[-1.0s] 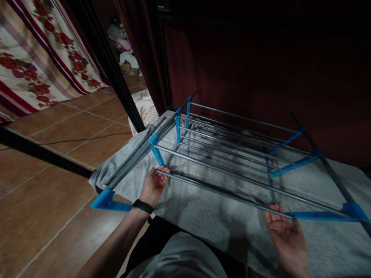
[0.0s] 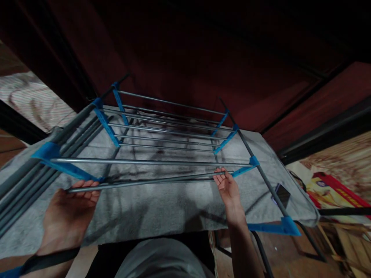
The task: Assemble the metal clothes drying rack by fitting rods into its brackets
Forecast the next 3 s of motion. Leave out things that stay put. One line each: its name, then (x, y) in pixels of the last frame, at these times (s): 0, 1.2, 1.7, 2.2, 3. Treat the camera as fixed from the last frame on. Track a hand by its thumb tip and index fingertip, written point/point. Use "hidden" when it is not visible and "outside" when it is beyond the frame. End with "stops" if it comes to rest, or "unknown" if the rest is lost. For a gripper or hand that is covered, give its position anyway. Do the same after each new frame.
gray metal rod: (155, 181) (156, 177) (155, 177) (155, 175) (167, 176)
right hand: (224, 172)/(224, 170) (232, 173)/(229, 174) (237, 179)/(244, 169) (237, 178)/(243, 169) (196, 191)/(195, 180)

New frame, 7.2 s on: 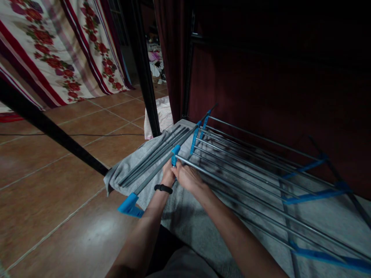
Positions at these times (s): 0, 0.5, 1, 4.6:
gray metal rod: (249, 205) (249, 204) (250, 205) (221, 186)
right hand: (172, 169)/(177, 166) (172, 169)/(178, 166) (172, 169)/(178, 167) (350, 277)/(365, 274)

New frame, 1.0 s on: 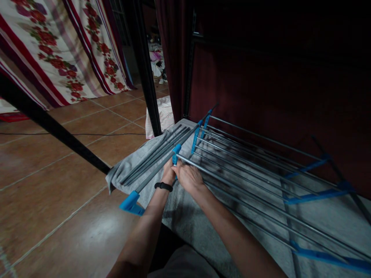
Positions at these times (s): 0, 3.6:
gray metal rod: (250, 205) (222, 186)
right hand: (173, 168)/(178, 166) outside/(367, 275)

